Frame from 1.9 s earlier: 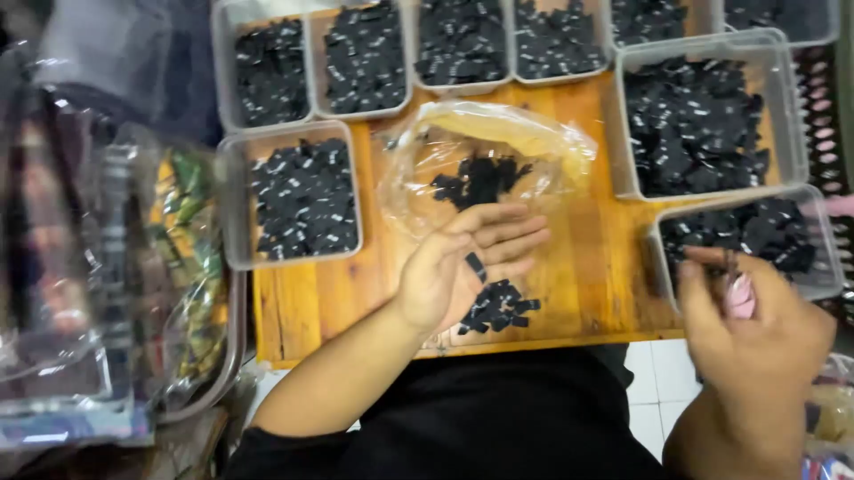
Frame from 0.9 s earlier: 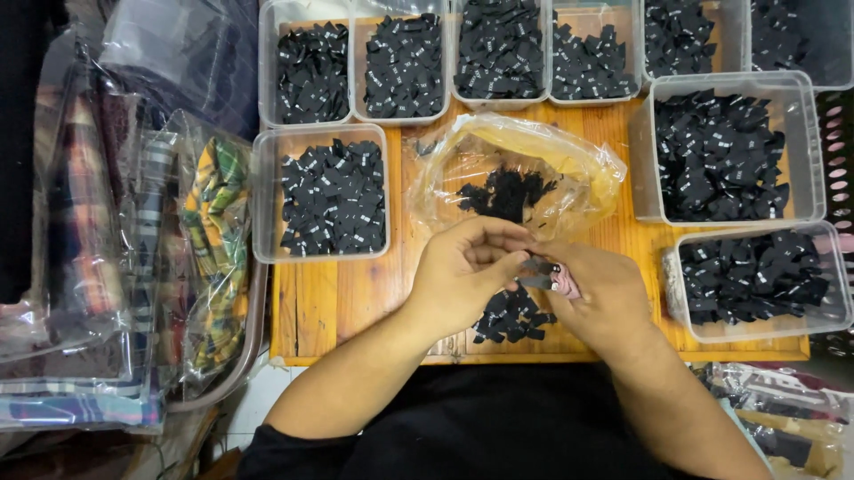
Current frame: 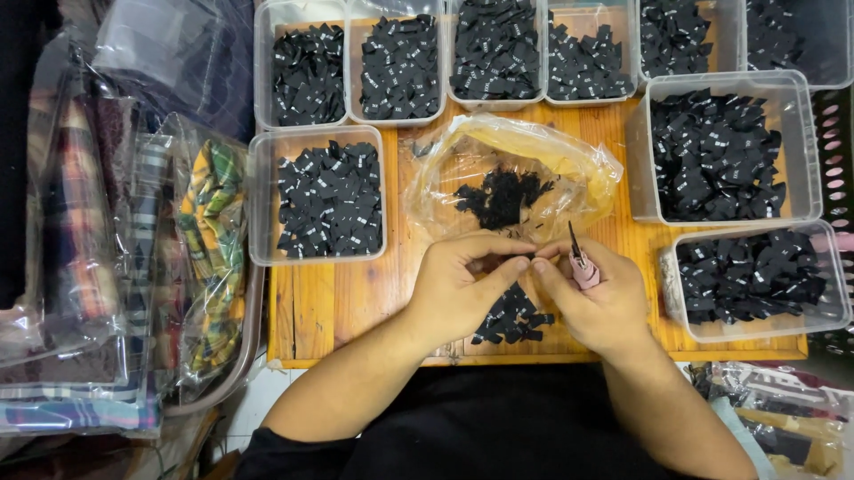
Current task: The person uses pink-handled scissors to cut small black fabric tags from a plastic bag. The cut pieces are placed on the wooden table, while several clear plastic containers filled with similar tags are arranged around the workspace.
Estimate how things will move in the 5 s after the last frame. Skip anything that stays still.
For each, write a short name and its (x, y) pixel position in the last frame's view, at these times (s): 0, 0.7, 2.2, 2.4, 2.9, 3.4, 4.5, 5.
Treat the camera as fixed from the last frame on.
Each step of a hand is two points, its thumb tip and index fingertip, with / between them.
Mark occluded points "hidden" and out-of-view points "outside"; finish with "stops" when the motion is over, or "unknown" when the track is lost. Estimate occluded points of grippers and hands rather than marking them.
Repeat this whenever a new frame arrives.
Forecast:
pink-handled scissors: (580, 261) (532, 257) (521, 251) (521, 251) (533, 245) (525, 251) (530, 247) (552, 256)
small black fabric tag: (531, 256) (520, 244) (513, 232) (513, 234) (512, 233) (514, 238) stops
left hand: (529, 261)/(535, 246) (516, 248)/(517, 231) (511, 241)/(514, 231) (509, 238)/(512, 229) (506, 235)/(510, 224) (509, 243)/(511, 233) stops
right hand: (536, 258)/(539, 251) (546, 268)/(528, 274) (534, 257)/(516, 273) (532, 251)/(516, 273) (549, 248)/(532, 288) (538, 259)/(523, 285) (545, 251)/(537, 289) (559, 256)/(537, 289)

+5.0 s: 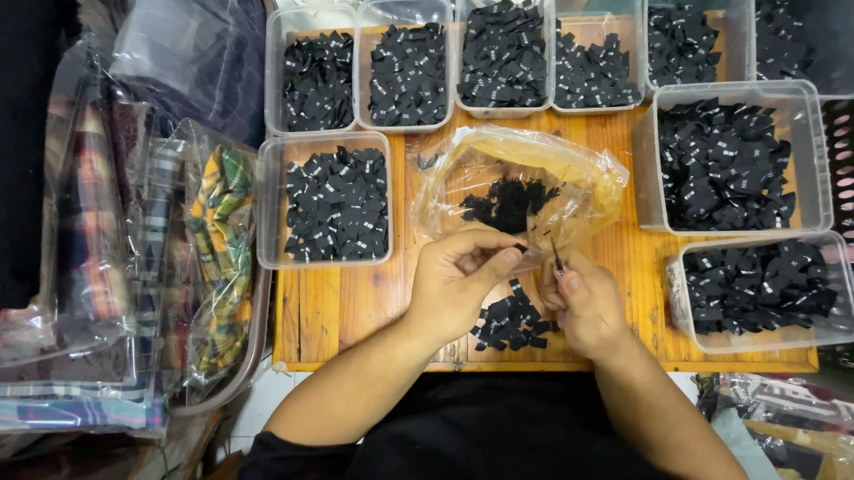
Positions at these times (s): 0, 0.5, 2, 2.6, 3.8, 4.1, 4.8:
pink-handled scissors: (558, 264) (533, 262) hidden (732, 365) (531, 247) stops
left hand: (515, 253)/(516, 238) (523, 260)/(524, 258) (513, 253)/(512, 237) (514, 238)/(510, 229) (510, 234)/(514, 218) (519, 239)/(521, 230) (521, 245)/(524, 239)
right hand: (565, 264)/(542, 296) (547, 273)/(539, 286) (743, 433)/(722, 446) (744, 410)/(739, 368) (542, 262)/(532, 267) stops

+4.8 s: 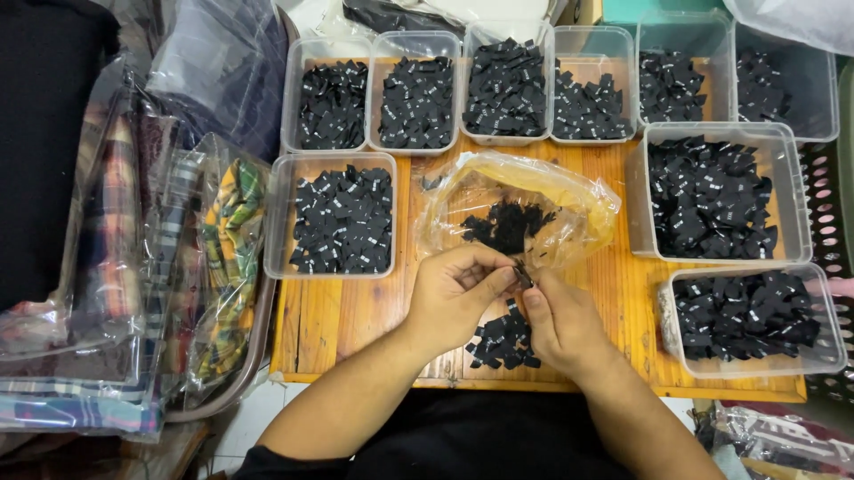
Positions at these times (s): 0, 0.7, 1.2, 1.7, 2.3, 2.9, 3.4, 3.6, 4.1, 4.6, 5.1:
pink-handled scissors: (523, 277) (523, 276) (523, 273) (567, 276) (603, 261) (600, 246) (555, 93) (571, 92) (582, 260) (523, 320) (558, 294)
small black fabric tag: (516, 268) (516, 267) (516, 265) (525, 271) (545, 270) (547, 240) hidden hidden hidden hidden hidden
left hand: (514, 269)/(517, 264) (514, 271)/(517, 263) (511, 267)/(515, 262) (513, 275)/(523, 258) (506, 266)/(524, 256) (506, 267)/(515, 260) (474, 247)/(481, 242) (471, 248)/(479, 243) (472, 245)/(475, 235) (470, 243)/(473, 234) (502, 269)/(509, 260)
right hand: (533, 287)/(524, 297) (530, 288)/(524, 301) (531, 280)/(527, 305) (531, 280)/(531, 271) (565, 275)/(563, 271) (553, 240)/(560, 242) (542, 114)/(545, 110) (554, 111)/(551, 101) (544, 256)/(548, 251) (532, 324)/(512, 303) (527, 315)/(528, 304)

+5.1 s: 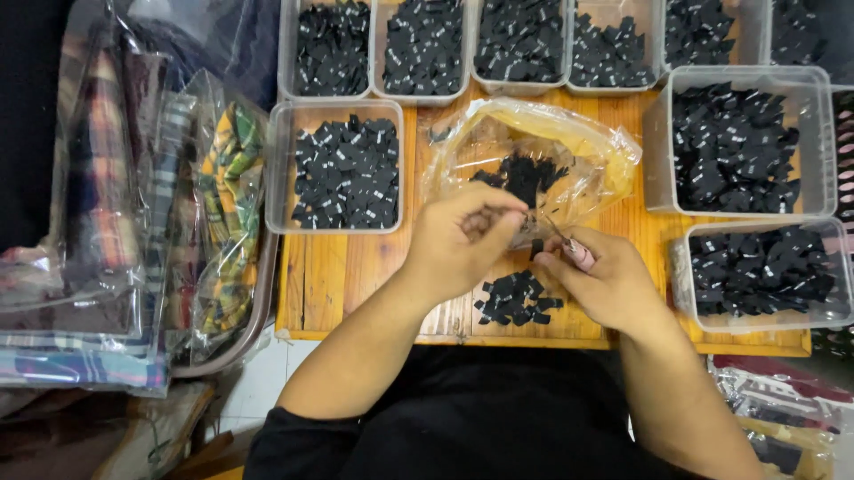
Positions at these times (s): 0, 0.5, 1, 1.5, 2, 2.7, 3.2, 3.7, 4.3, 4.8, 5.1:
pink-handled scissors: (570, 247) (584, 243) (553, 244) (545, 258) (509, 286) (595, 189) (573, 203) (576, 201) (574, 211) (537, 222) (534, 224)
small black fabric tag: (536, 248) (541, 226) (520, 206) (488, 180) (450, 159) (500, 189) (519, 193) (524, 204) (523, 201) (523, 208) (523, 210)
left hand: (518, 215)/(526, 205) (539, 230)/(543, 217) (508, 213)/(517, 197) (475, 187)/(478, 171) (440, 166)/(438, 155) (487, 187)/(495, 176) (506, 196)/(500, 172) (519, 209)/(517, 183) (518, 204)/(523, 195) (522, 209)/(527, 207) (522, 213)/(528, 212)
right hand: (537, 268)/(538, 258) (534, 240)/(540, 234) (546, 252)/(547, 221) (530, 258)/(531, 231) (525, 288)/(516, 258) (554, 209)/(546, 190) (533, 202)/(535, 189) (531, 208)/(532, 196) (564, 215)/(534, 219) (548, 236)/(538, 244) (545, 236)/(534, 243)

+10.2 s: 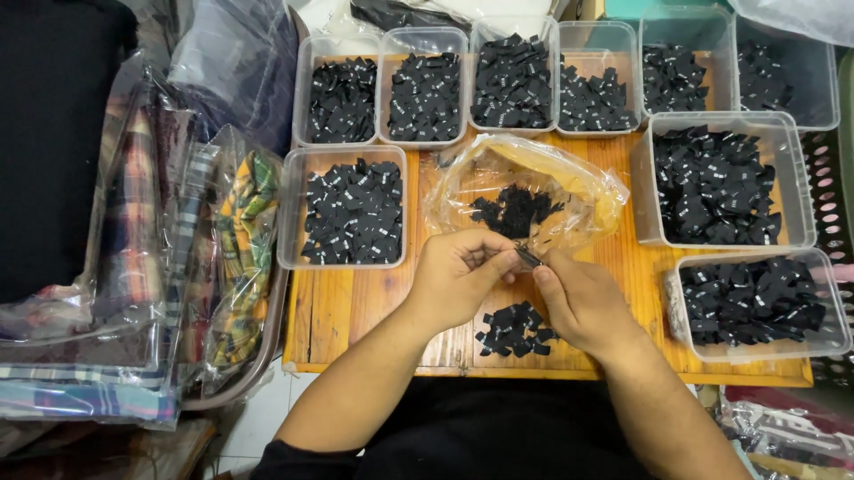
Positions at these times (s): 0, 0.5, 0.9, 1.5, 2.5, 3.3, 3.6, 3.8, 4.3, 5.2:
pink-handled scissors: (528, 257) (534, 252) (563, 253) (546, 244) (523, 255) stops
small black fabric tag: (518, 249) (521, 245) (517, 235) (505, 232) stops
left hand: (517, 255)/(522, 252) (514, 249)/(520, 246) (509, 241)/(509, 226) (500, 237)/(501, 223) (500, 236)/(494, 225) (500, 240)/(488, 217) (499, 240)/(480, 216) (502, 241)/(479, 219) (503, 241)/(481, 223) (503, 239)/(492, 220)
right hand: (543, 269)/(540, 282) (553, 264)/(545, 283) (579, 261)/(561, 290) (556, 261)/(553, 232) (530, 265)/(516, 267) (533, 267)/(524, 269) (532, 268)/(523, 271) (534, 268)/(525, 271) (531, 269)/(523, 269) (539, 266)/(529, 272)

